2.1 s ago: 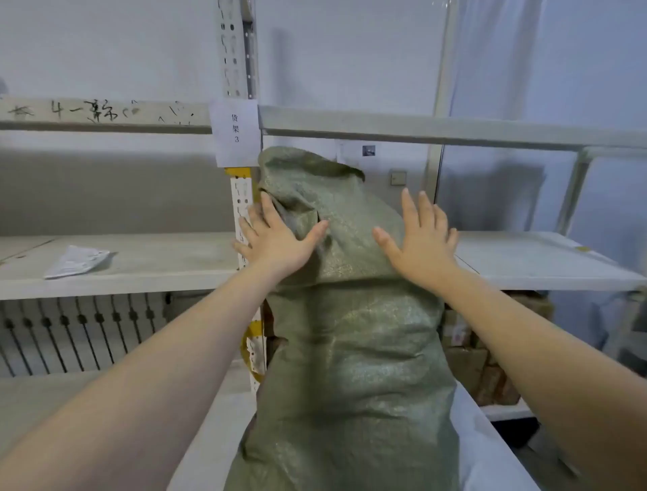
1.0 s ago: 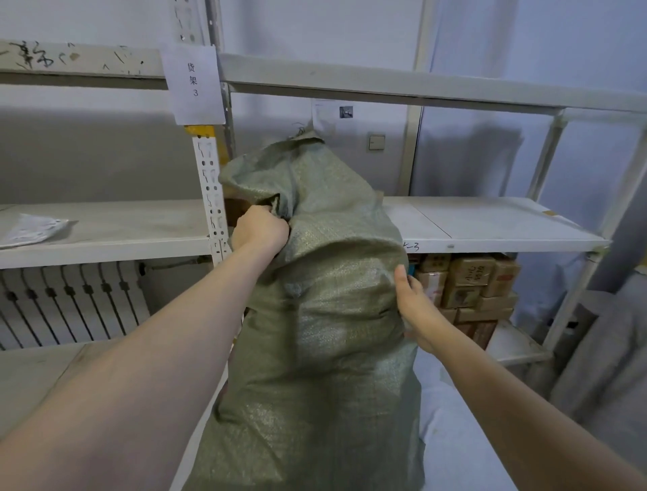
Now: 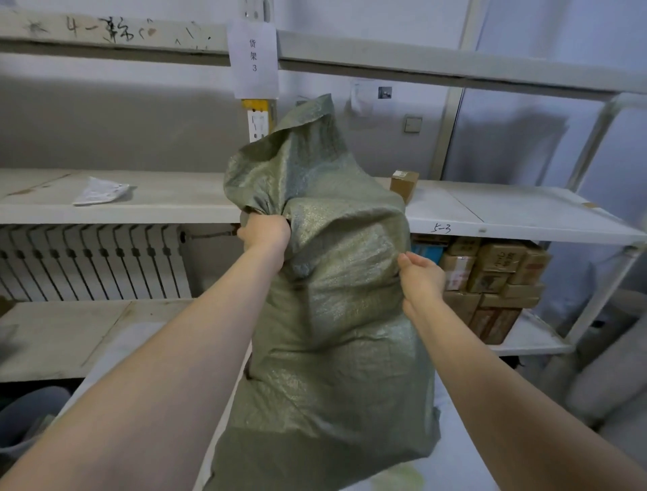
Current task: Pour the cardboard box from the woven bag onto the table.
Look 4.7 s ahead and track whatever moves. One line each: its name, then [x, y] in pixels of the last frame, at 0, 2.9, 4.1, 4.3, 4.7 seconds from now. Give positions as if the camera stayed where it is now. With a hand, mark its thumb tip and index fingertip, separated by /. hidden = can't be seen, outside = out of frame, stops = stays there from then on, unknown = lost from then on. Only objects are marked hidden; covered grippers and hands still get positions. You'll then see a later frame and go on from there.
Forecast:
green woven bag: [329, 309] [346, 349] [345, 354] [343, 354] [332, 346]
left hand: [271, 222]/[263, 219] [220, 389]/[199, 402] [242, 365]/[218, 383] [240, 366]/[216, 383] [224, 369]/[216, 384]
right hand: [401, 256]/[403, 254] [322, 287]/[317, 292] [426, 318]/[441, 329] [430, 317]/[431, 322] [414, 285]/[411, 284]

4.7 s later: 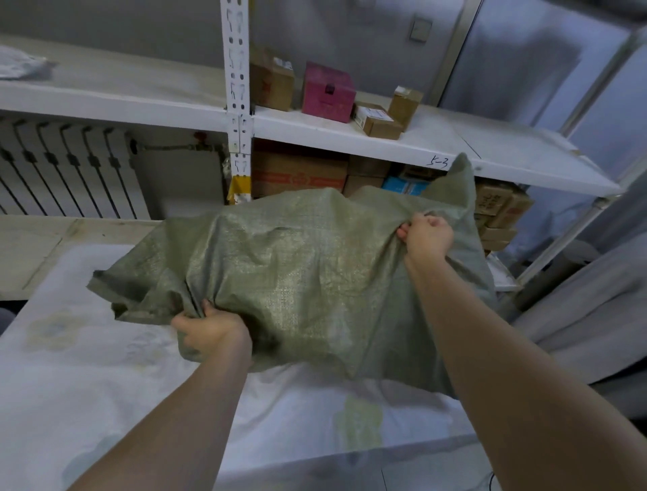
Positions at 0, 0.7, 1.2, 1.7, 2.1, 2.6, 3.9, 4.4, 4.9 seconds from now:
green woven bag: [323, 281] [364, 133] [362, 161] [339, 153] [307, 153] [293, 174] hidden hidden [273, 166]
right hand: [418, 221]/[415, 219] [356, 28]/[363, 28] [340, 119]/[345, 121] [277, 117]/[284, 119] [228, 130]/[230, 130] [240, 151]/[239, 147] unknown

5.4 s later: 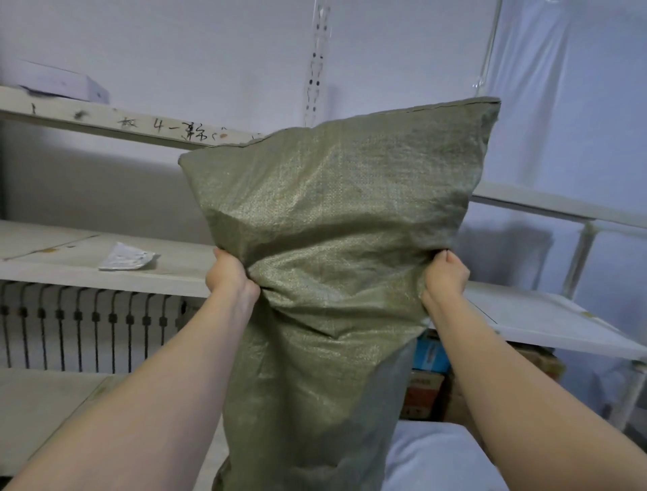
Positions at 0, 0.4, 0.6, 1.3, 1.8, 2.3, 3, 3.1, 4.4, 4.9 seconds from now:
green woven bag: [329, 289] [326, 323] [319, 336] [331, 342] [328, 325] [325, 338] [329, 338] [331, 330] [347, 346] [344, 347]
left hand: [219, 240]/[237, 249] [221, 283]/[234, 293] [227, 295]/[242, 300] [263, 346]/[261, 341] [263, 315]/[266, 311] [257, 318]/[272, 331] [266, 323]/[272, 325] [270, 316]/[276, 318] [251, 291]/[269, 300] [256, 272]/[265, 273]
right hand: [444, 257]/[430, 259] [421, 292]/[408, 294] [405, 307]/[401, 302] [391, 345]/[386, 363] [408, 318]/[405, 331] [398, 342]/[388, 354] [405, 347]/[398, 348] [412, 336]/[405, 333] [424, 323]/[415, 327] [438, 290]/[426, 290]

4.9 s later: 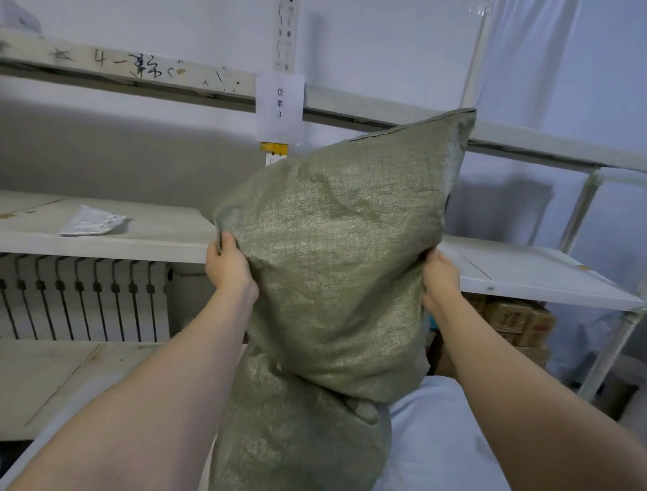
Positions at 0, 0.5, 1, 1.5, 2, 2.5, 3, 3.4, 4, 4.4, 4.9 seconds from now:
green woven bag: [329, 309] [325, 306] [329, 308] [336, 283] [327, 293] [331, 306] [327, 313] [335, 279] [337, 301] [334, 307] [333, 312]
left hand: [226, 231]/[236, 231] [226, 209]/[239, 217] [241, 196]/[249, 202] [235, 147]/[249, 170] [227, 174]/[241, 195] [224, 193]/[238, 209] [273, 236]/[252, 234] [257, 178]/[260, 182] [289, 260]/[266, 277] [256, 259]/[258, 267] [256, 260]/[263, 267]
right hand: [432, 246]/[418, 246] [431, 234]/[418, 233] [436, 224]/[423, 233] [463, 178]/[443, 195] [417, 221]/[416, 232] [372, 315]/[414, 287] [396, 280]/[404, 290] [420, 207]/[415, 210] [415, 222]/[407, 232] [368, 273]/[392, 269] [403, 286]/[411, 297]

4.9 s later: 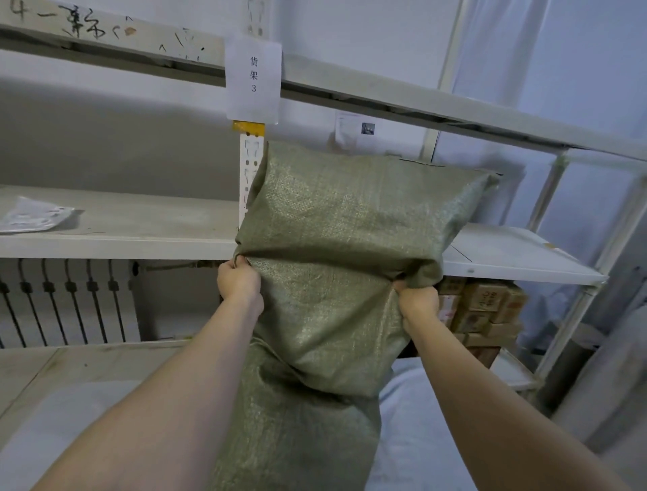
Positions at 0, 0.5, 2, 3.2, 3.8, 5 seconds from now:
green woven bag: [323, 309] [328, 266] [312, 301] [335, 228] [329, 252] [333, 284]
left hand: [237, 257]/[245, 264] [243, 188]/[251, 195] [243, 182]/[208, 190] [259, 70]/[270, 87] [239, 107]/[249, 126] [220, 180]/[215, 191]
right hand: [396, 278]/[403, 288] [426, 193]/[424, 187] [385, 212]/[377, 233] [453, 92]/[439, 92] [390, 188]/[388, 202] [378, 216]/[376, 227]

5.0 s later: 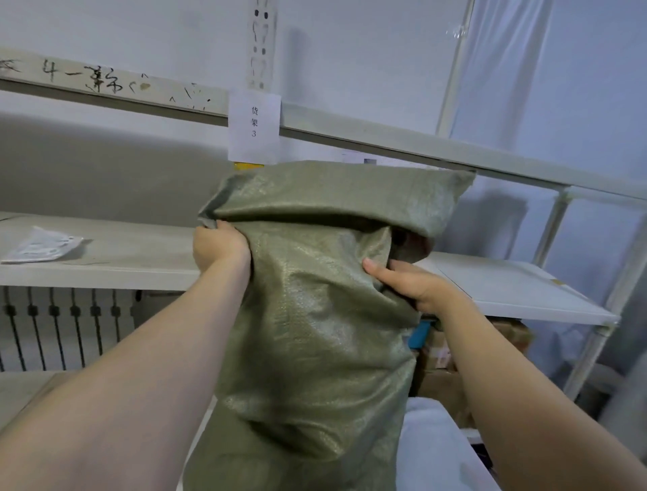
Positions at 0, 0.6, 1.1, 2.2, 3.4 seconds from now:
green woven bag: [318, 324] [309, 339] [302, 354] [318, 316] [319, 318]
left hand: [212, 221]/[209, 230] [251, 239]/[218, 237] [264, 316]/[242, 317] [249, 259]/[256, 246] [259, 213]/[266, 228]
right hand: [360, 260]/[364, 266] [392, 248]/[383, 265] [374, 281]/[375, 304] [409, 261]/[402, 266] [399, 234]/[388, 258]

